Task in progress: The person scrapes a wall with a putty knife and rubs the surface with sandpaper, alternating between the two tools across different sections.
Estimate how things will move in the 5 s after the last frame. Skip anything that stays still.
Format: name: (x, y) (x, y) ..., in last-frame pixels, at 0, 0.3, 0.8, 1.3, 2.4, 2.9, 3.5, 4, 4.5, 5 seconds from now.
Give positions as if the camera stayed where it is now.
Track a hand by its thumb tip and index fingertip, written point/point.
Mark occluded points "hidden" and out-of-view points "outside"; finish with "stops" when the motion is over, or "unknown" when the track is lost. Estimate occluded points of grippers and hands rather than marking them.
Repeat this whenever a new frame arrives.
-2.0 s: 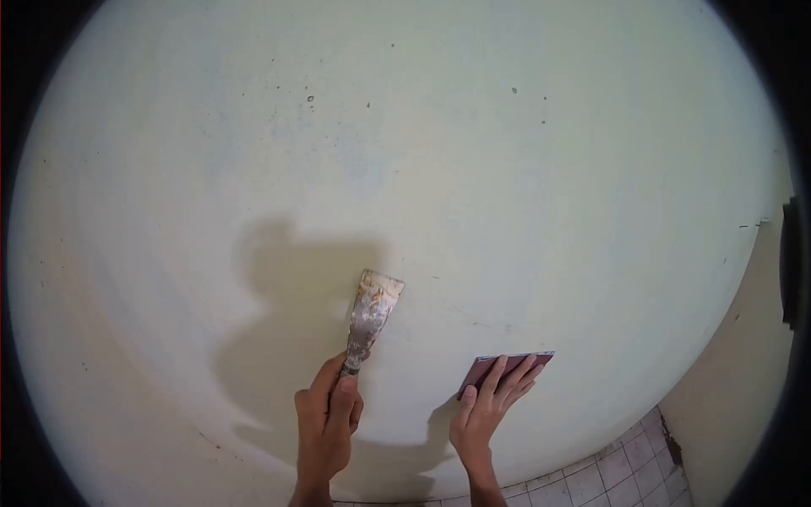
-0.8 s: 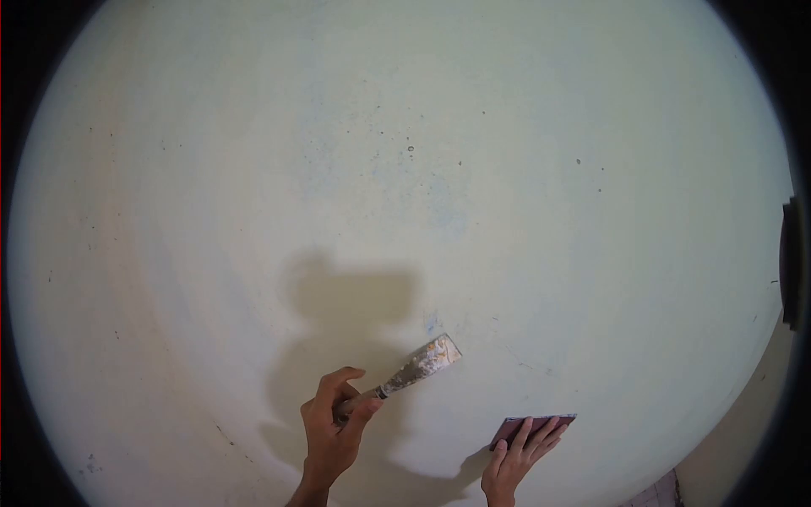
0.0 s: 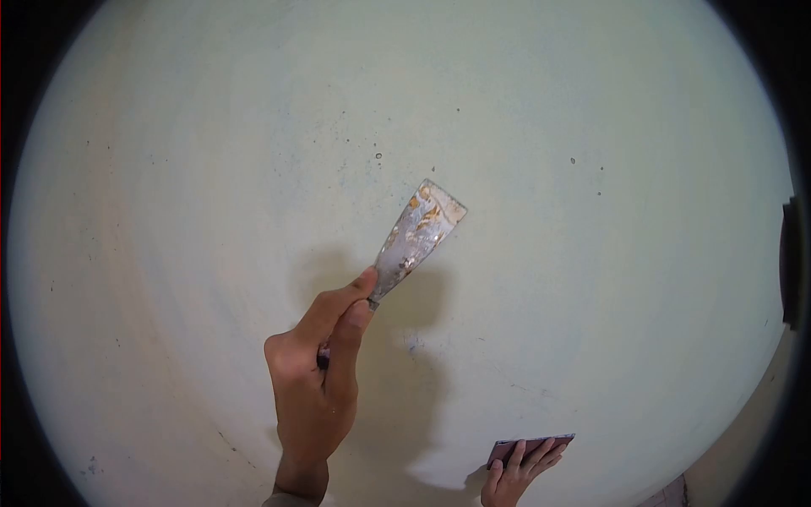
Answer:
paint-stained metal putty knife: (400, 256) (398, 250) (400, 237) (375, 373) (230, 415) (239, 415) (224, 410) stops
folded maroon sandpaper: (527, 450) (527, 450) (527, 450) (525, 450) (315, 54) (294, 313) (255, 335) (263, 185) (320, 93) (334, 215)
left hand: (356, 303)/(365, 280) (349, 297)/(359, 276) (349, 273)/(363, 261) (336, 412)/(342, 391) (209, 423)/(215, 434) (226, 440)/(227, 434) (217, 435)/(217, 424) (228, 439)/(224, 433) stops
right hand: (492, 461)/(517, 439) (490, 460)/(517, 440) (499, 462)/(519, 437) (500, 458)/(534, 431) (308, 80)/(308, 27) (297, 352)/(268, 310) (261, 374)/(226, 344) (270, 215)/(240, 180) (324, 114)/(304, 79) (339, 247)/(318, 206)

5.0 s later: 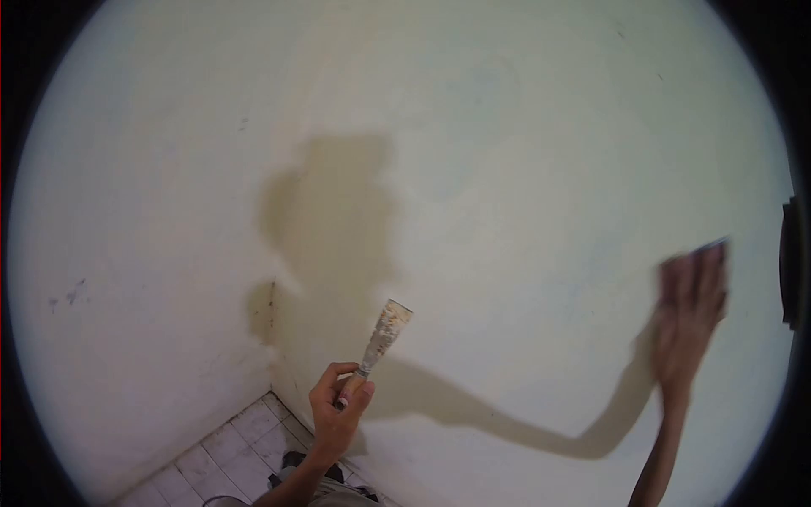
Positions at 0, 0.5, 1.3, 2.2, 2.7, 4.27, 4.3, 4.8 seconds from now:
paint-stained metal putty knife: (376, 347) (380, 350) (376, 350) (378, 353) (371, 360) (402, 378) (403, 381) (384, 382)
folded maroon sandpaper: (693, 281) (572, 341) (728, 276) (542, 403) (639, 335) (716, 314) (680, 338) (713, 387)
left hand: (369, 385)/(359, 374) (360, 383)/(356, 369) (359, 380)/(357, 371) (356, 380)/(355, 373) (349, 373)/(350, 368) (387, 395)/(393, 391) (387, 397)/(394, 393) (370, 401)/(376, 401)
right hand: (672, 301)/(684, 256) (537, 362)/(544, 321) (700, 279)/(732, 248) (503, 402)/(527, 382) (604, 333)/(645, 312) (668, 324)/(712, 291) (631, 341)/(679, 308) (677, 382)/(720, 366)

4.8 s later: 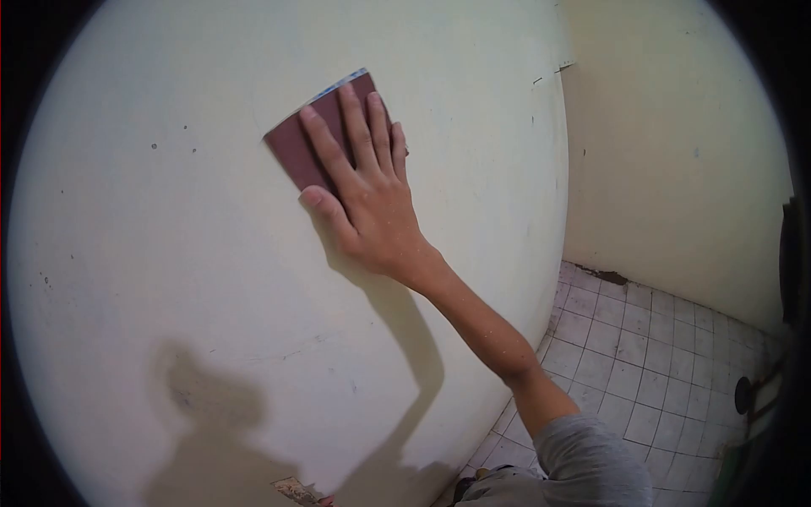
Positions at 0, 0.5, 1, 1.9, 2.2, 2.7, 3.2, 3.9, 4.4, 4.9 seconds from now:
paint-stained metal putty knife: (307, 496) (316, 483) (337, 458) (349, 431) (384, 425) (362, 419) (370, 416) (368, 407) (371, 405) (375, 405)
folded maroon sandpaper: (335, 134) (379, 293) (500, 216) (500, 219) (484, 231) (461, 261) (468, 168) (433, 192) (451, 83) (445, 116)
left hand: outside/(330, 501) (335, 503)/(346, 497) (356, 480)/(361, 465) (368, 449)/(374, 444) (392, 443)/(395, 434) (375, 434)/(380, 432) (381, 434)/(388, 430) (374, 425)/(377, 423) stops
right hand: (306, 198)/(309, 123) (366, 342)/(342, 307) (492, 209)/(505, 197) (491, 221)/(502, 200) (473, 244)/(484, 214) (449, 276)/(461, 241) (454, 183)/(464, 148) (414, 224)/(415, 177) (439, 95)/(446, 59) (436, 136)/(438, 95)

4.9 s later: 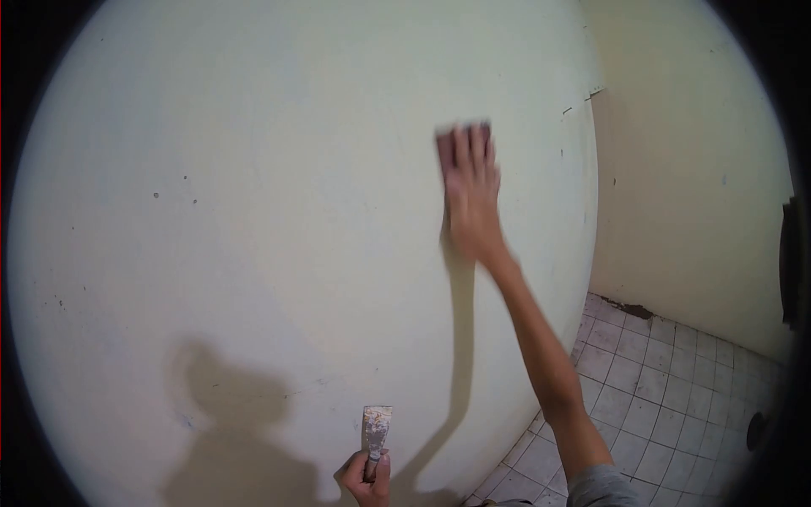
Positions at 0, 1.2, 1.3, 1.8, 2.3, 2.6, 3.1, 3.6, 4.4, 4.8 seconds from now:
paint-stained metal putty knife: (375, 440) (361, 452) (360, 455) (350, 479) (340, 503) outside outside (266, 497) (274, 484) (317, 406)
folded maroon sandpaper: (465, 155) (361, 207) (353, 214) (290, 271) (234, 330) (296, 319) (298, 468) (262, 480) (252, 487) (220, 483)
left hand: (378, 458)/(378, 459) (366, 470)/(364, 479) unknown
right hand: (455, 177)/(459, 131) (352, 300)/(311, 253) unknown

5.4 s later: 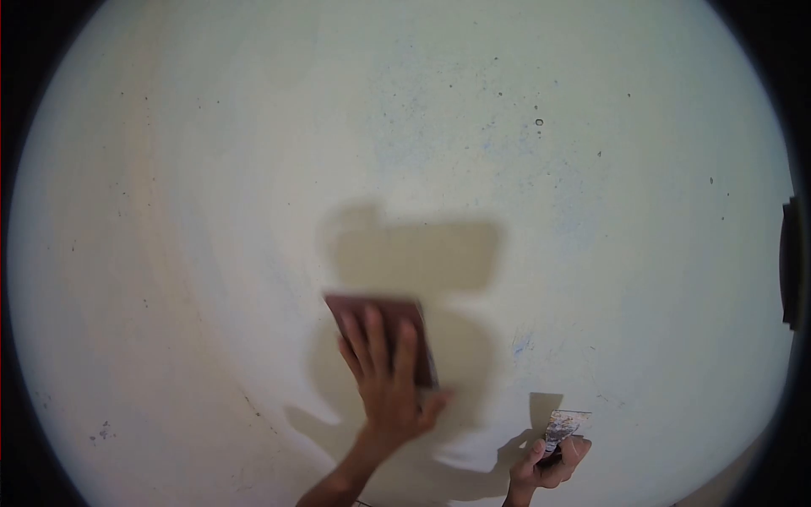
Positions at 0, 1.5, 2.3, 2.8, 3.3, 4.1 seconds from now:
paint-stained metal putty knife: (558, 437) (587, 446) (578, 436) (583, 432) (579, 425) hidden
folded maroon sandpaper: (383, 340) (538, 262) (402, 317) (377, 355) (315, 348) (458, 314)
left hand: (450, 385)/(402, 319) (597, 383)/(604, 257) (471, 364)/(411, 278) (442, 388)/(393, 328) (370, 362)/(314, 317) (518, 395)/(497, 309)
right hand: (540, 443)/(559, 436) (566, 454)/(568, 442) (564, 447)/(558, 438) (570, 447)/(562, 442) (571, 445)/(567, 436) (550, 450)/(549, 458)

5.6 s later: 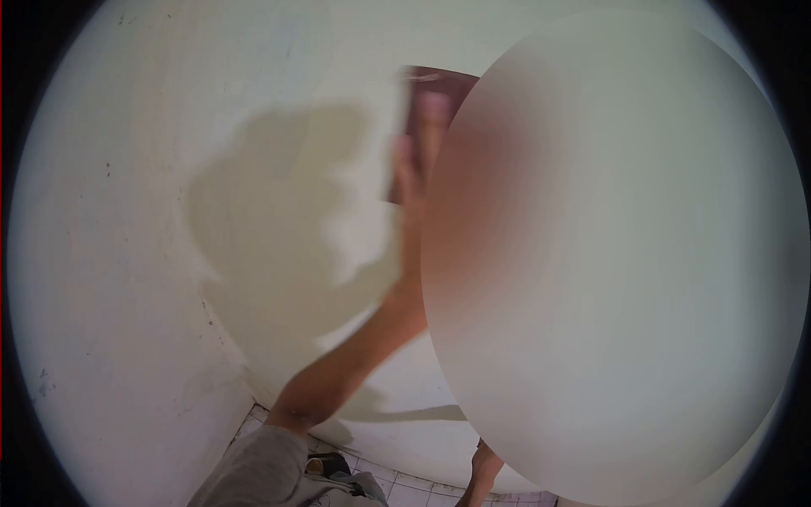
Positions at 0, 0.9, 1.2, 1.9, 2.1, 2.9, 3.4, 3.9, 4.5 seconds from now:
paint-stained metal putty knife: hidden hidden hidden (526, 404) (520, 401) (526, 445) (512, 450) (528, 466) (542, 446)
folded maroon sandpaper: (450, 142) (351, 130) (448, 320) (341, 258) (441, 248) (456, 304) (444, 370) (471, 390) (464, 377)
left hand: (545, 237)/(522, 124) (434, 187)/(392, 93) (475, 378)/(498, 330) (410, 306)/(364, 239) (508, 331)/(484, 234) (469, 346)/(482, 306) (438, 398)/(463, 380) (456, 414)/(487, 399) (456, 402)/(480, 387)
right hand: (510, 416)/(502, 417) (516, 423)/(515, 419) (500, 417)/(488, 417) (514, 412)/(502, 414) (508, 414)/(496, 415) (518, 452)/(504, 455) (505, 455)/(496, 460) (523, 471)/(513, 478) (539, 450)/(537, 453)

